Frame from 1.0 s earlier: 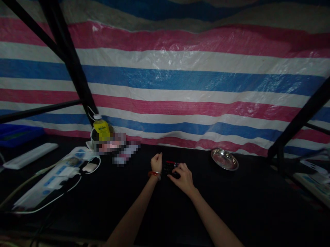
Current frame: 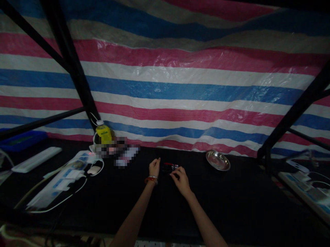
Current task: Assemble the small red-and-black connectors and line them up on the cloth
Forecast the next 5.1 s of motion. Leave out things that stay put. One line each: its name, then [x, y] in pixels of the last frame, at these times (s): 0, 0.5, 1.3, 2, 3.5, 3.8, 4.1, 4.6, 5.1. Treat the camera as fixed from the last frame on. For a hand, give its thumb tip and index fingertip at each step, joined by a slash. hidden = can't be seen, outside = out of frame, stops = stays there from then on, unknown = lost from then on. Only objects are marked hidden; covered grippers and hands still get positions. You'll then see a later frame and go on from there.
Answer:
black pen: [170, 172] [178, 168] [176, 173] [170, 177] stops
black pen: [171, 173] [171, 173] [171, 173] [171, 173] [171, 173] [171, 173] [170, 174] [171, 173] [173, 164]
left hand: [160, 158]/[157, 166] [160, 160]/[158, 168] [176, 175]/[178, 170] [170, 175]/[168, 174] [170, 181]/[170, 178] [170, 180]/[170, 177] [169, 179]/[169, 177] [169, 178]/[168, 176] [168, 175]/[166, 174]
right hand: [172, 174]/[171, 175] [180, 167]/[179, 170] [179, 170]/[177, 171] [180, 170]/[178, 174] [186, 168]/[184, 167] [179, 170]/[178, 168] [175, 173]/[175, 172] [177, 173]/[175, 171] [180, 165]/[180, 165]

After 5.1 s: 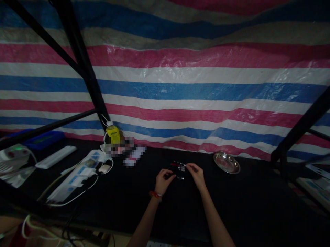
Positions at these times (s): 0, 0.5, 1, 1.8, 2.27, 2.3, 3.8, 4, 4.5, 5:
black pen: [180, 164] [190, 165] [177, 169] [176, 171] [177, 171] [177, 171] [177, 174] stops
left hand: [175, 175]/[173, 174] [169, 169]/[167, 168] [171, 170]/[171, 167] [173, 171]/[173, 169] [174, 169]/[174, 168] [174, 170]/[174, 169] [172, 173]/[175, 172] [172, 173]/[175, 172] [173, 173]/[175, 172] [177, 179]/[176, 172]
right hand: [187, 166]/[187, 165] [192, 163]/[192, 164] [184, 168]/[182, 168] [193, 163]/[191, 161] [190, 168]/[188, 167] [190, 168]/[188, 167] [189, 172]/[190, 174] [190, 171]/[191, 174] [190, 169]/[192, 172] [190, 169]/[190, 170]

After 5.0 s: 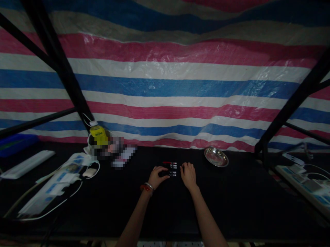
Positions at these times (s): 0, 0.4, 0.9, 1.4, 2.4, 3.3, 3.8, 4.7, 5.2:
black pen: [170, 167] [170, 167] [170, 168] [170, 168] [181, 162] [170, 166] [169, 166] stops
left hand: [169, 177]/[168, 170] [169, 176]/[169, 171] [170, 176]/[169, 171] [169, 176]/[169, 170] [158, 163]/[158, 167] [163, 166]/[162, 164] [164, 168]/[162, 162] [163, 167]/[162, 165] [165, 168]/[164, 166]
right hand: [182, 166]/[182, 167] [183, 165]/[182, 166] [177, 169]/[176, 167] [178, 169]/[175, 166] [183, 163]/[182, 161] [178, 166]/[177, 167] [175, 168]/[174, 169] [186, 162]/[185, 159] [183, 166]/[182, 164]

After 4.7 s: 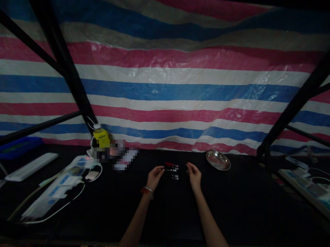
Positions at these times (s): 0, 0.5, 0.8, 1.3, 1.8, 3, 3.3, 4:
black pen: [172, 167] [172, 167] [172, 167] [172, 168] [174, 167] [185, 161] [176, 164] [171, 168]
right hand: [188, 165]/[187, 162] [185, 169]/[183, 167] [185, 171]/[182, 168] [182, 172]/[178, 168] [183, 171]/[180, 167] [187, 166]/[188, 164] [182, 168]/[182, 166] [178, 171]/[176, 168]

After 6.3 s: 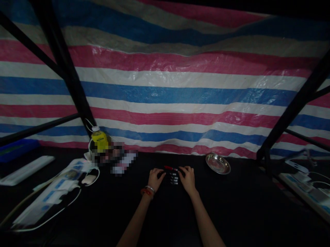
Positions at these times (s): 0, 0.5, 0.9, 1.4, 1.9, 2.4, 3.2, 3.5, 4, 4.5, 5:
red pen: [171, 169] [171, 169] [174, 167] [185, 161] [174, 166] [170, 172] [167, 168] [167, 170] stops
left hand: [165, 173]/[165, 171] [165, 173]/[164, 172] [165, 172]/[164, 171] [163, 170]/[163, 170] [159, 166]/[162, 168] [165, 171]/[165, 169] [165, 168]/[165, 167] [164, 169]/[165, 168] stops
right hand: [179, 171]/[179, 167] [179, 172]/[177, 169] [180, 169]/[179, 167] [186, 167]/[187, 166] [180, 171]/[179, 169] [175, 173]/[174, 171] [188, 168]/[186, 167] [187, 169]/[184, 169] [189, 169]/[188, 167] [189, 170]/[186, 170] [190, 172]/[187, 170]

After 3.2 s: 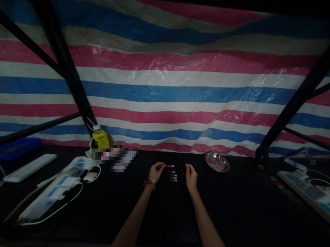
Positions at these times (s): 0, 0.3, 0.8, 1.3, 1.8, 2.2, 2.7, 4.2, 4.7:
left hand: [164, 165]/[165, 165] [164, 167]/[165, 165] [164, 168]/[166, 166] [164, 168]/[166, 167] [162, 168]/[166, 167] [162, 168]/[165, 167] [163, 169]/[166, 166] [161, 162]/[164, 159] [158, 163]/[163, 160]
right hand: [187, 166]/[185, 165] [186, 167]/[183, 167] [188, 167]/[187, 165] [188, 168]/[185, 168] [189, 170]/[186, 168] [189, 170]/[187, 166] [189, 170]/[187, 166] [181, 169]/[184, 164] [184, 168]/[186, 164]

